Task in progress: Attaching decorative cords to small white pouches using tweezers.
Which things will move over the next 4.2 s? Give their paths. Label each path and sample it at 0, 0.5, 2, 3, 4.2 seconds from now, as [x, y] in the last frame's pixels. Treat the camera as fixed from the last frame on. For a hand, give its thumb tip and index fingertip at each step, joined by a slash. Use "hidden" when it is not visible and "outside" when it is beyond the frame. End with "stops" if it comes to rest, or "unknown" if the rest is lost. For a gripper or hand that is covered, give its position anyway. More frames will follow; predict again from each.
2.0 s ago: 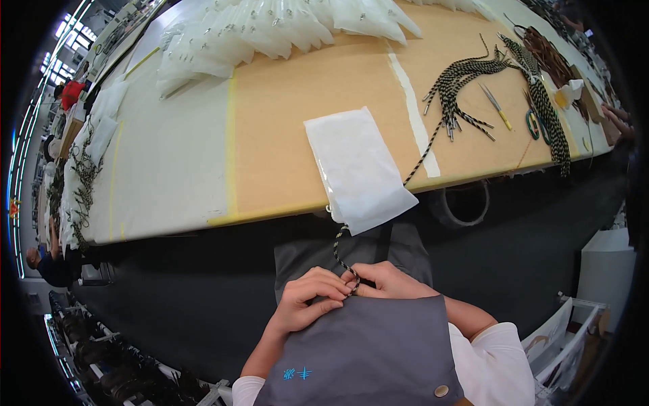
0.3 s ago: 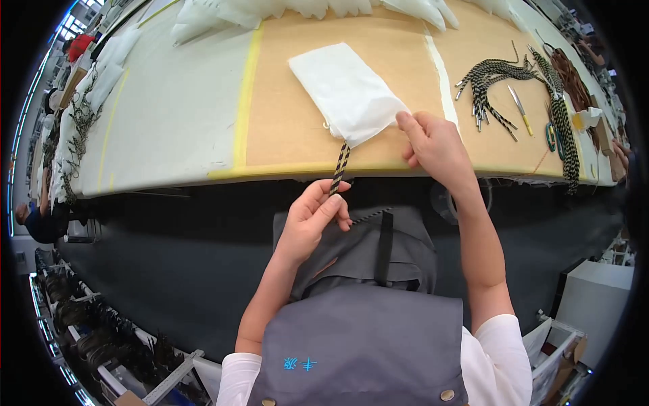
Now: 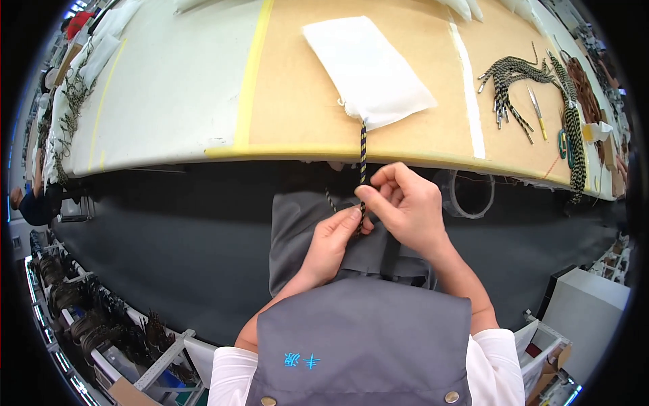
left hand: [353, 211]/[371, 207] [363, 184]/[387, 178] [363, 210]/[383, 203] [361, 210]/[373, 205] [353, 220]/[356, 215]
right hand: [366, 190]/[379, 188] [379, 203]/[376, 198] [373, 181]/[367, 184] [363, 238]/[354, 224] [362, 203]/[367, 202]

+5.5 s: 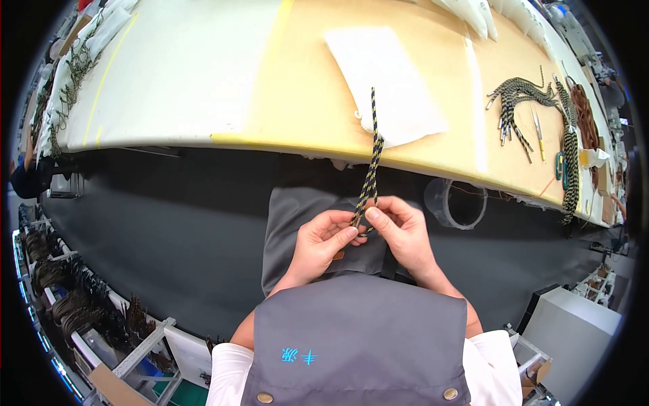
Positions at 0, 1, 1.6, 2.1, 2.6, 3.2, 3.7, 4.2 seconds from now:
white fabric pouch: [383, 84] [383, 84] [383, 84] [383, 84] [384, 99] [378, 91] [373, 87] [371, 77]
black and yellow braided cord: [368, 188] [367, 186] [364, 192] [363, 194] [367, 168] [369, 165] [358, 165] [349, 168]
left hand: [352, 229]/[355, 216] [345, 234]/[348, 220] [344, 237]/[351, 223] [350, 210]/[351, 188] [363, 180]/[370, 179] [364, 179]/[372, 181] [354, 176]/[361, 176] [342, 176]/[341, 171]
right hand: [371, 213]/[366, 208] [379, 201]/[371, 196] [361, 207]/[350, 207] [357, 216]/[361, 217] [402, 178]/[397, 180] [393, 137]/[386, 136] [372, 145]/[364, 136] [332, 148]/[329, 135]

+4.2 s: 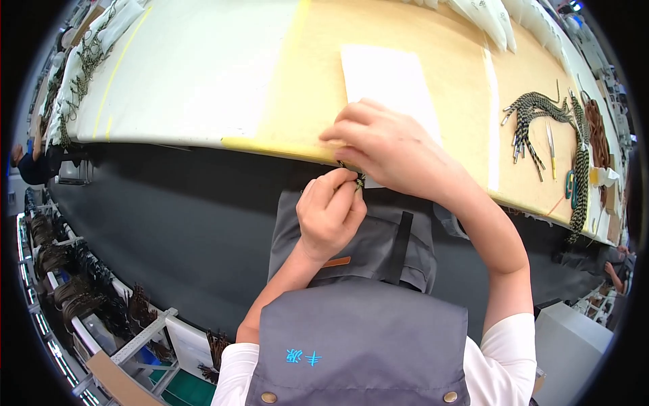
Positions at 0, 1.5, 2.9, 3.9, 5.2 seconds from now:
white fabric pouch: [387, 86] [393, 111] [391, 118] stops
black and yellow braided cord: [360, 181] [374, 186] [363, 187] [374, 200] [376, 203]
left hand: [352, 187]/[352, 182] [364, 198]/[364, 189] [357, 195]/[366, 189] [365, 207]/[372, 206] [371, 210]/[372, 205]
right hand: [344, 160]/[341, 146] [386, 218]/[380, 210] [374, 201]/[369, 194] [381, 211]/[389, 209] [385, 209]/[391, 200]

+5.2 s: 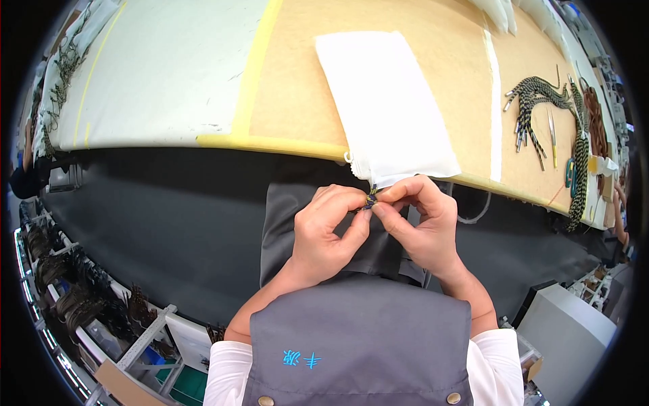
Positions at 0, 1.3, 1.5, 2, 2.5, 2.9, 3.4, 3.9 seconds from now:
black and yellow braided cord: [370, 200] [366, 197] [383, 203] [389, 203] [387, 204] [387, 203] [384, 201] [382, 209]
metal tweezers with yellow handle: [553, 136] [553, 136] [553, 141] [410, 223] [404, 228] [406, 226] [404, 225] [401, 224]
left hand: [364, 209]/[366, 203] [359, 195]/[365, 176] [372, 191]/[385, 179] [376, 192]/[397, 181] [374, 194]/[393, 178] [376, 193]/[393, 178] [375, 182]/[397, 187] [372, 183]/[392, 192]
right hand: [380, 207]/[386, 197] [539, 142]/[530, 142] [557, 141]/[559, 143] [423, 228]/[400, 229] [411, 230]/[392, 232] [413, 226]/[394, 231] unknown

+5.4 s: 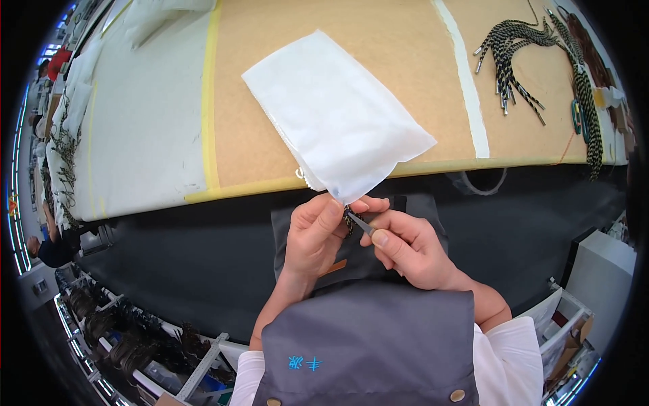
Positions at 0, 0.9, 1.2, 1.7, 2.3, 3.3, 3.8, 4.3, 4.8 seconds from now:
white fabric pouch: [337, 115] [333, 108] [332, 106] [332, 104] [332, 103] [330, 101] [334, 99] stops
black and yellow braided cord: [348, 218] [347, 212] [345, 212] [346, 207] [344, 209] [339, 199] [341, 198] [349, 212] [340, 193]
metal tweezers with yellow handle: [371, 232] [374, 221] [374, 222] [370, 214] [372, 218] [369, 221] [362, 215] [373, 221] [370, 208]
left hand: [326, 203]/[360, 208] [328, 192]/[355, 203] [323, 192]/[352, 203] [323, 189]/[354, 190] [319, 188]/[350, 197] [317, 188]/[349, 186] [317, 183]/[356, 181] [320, 182]/[353, 187] [318, 178]/[353, 186]
right hand: [376, 235]/[367, 240] [380, 225]/[358, 209] [381, 227]/[357, 213] [375, 222]/[363, 210] [379, 221]/[358, 206] [372, 211]/[346, 217] [364, 216]/[354, 217] [371, 205]/[372, 235] [375, 205]/[346, 215]

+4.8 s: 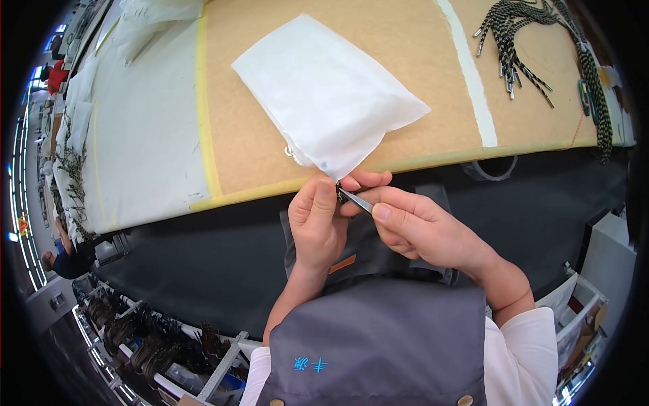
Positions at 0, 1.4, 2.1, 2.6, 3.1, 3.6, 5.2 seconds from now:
left hand: [316, 180]/[354, 186] [316, 181]/[350, 183] [315, 180]/[352, 179] [313, 181]/[351, 182] [305, 176]/[348, 172] [302, 173]/[346, 183] unknown
right hand: [377, 206]/[348, 217] [368, 204]/[356, 228] [373, 217]/[364, 235] [378, 207]/[373, 236] [369, 215]/[367, 228] [373, 214]/[369, 239] [376, 208]/[362, 238]

